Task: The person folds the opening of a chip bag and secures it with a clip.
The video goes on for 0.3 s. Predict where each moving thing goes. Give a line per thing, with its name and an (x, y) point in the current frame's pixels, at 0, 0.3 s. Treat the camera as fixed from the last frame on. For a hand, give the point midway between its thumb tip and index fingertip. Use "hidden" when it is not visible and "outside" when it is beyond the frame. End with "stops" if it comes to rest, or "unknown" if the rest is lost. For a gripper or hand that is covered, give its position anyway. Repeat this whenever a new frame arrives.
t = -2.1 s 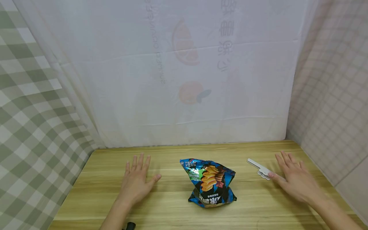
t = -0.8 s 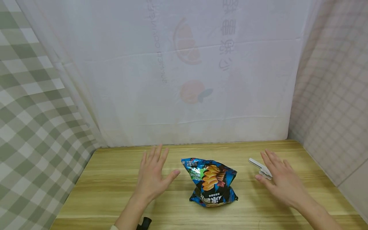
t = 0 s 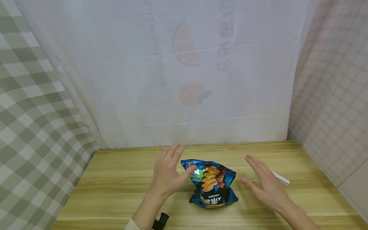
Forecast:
left hand: (194, 156) (203, 161)

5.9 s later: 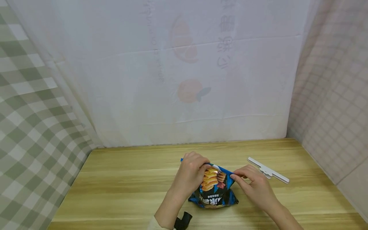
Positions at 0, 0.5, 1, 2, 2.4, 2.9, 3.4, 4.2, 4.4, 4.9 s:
long white bag clip: (268, 171) (268, 171) (268, 171) (267, 169) (268, 168) (274, 168) (272, 165) (259, 170) (258, 173) (256, 180)
right hand: (237, 178) (251, 169) (263, 168) (265, 174) (269, 169) (277, 167) (278, 163) (269, 171) (267, 174) (264, 181)

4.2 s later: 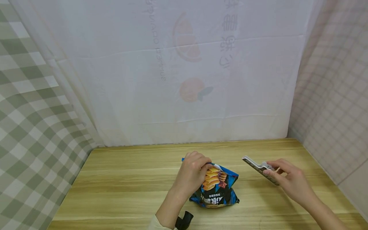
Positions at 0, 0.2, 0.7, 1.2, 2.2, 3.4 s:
long white bag clip: (262, 170) (260, 173) (258, 180) (255, 182) (247, 179) (238, 175)
right hand: (270, 171) (268, 174) (266, 181) (261, 182) (254, 178) (246, 175)

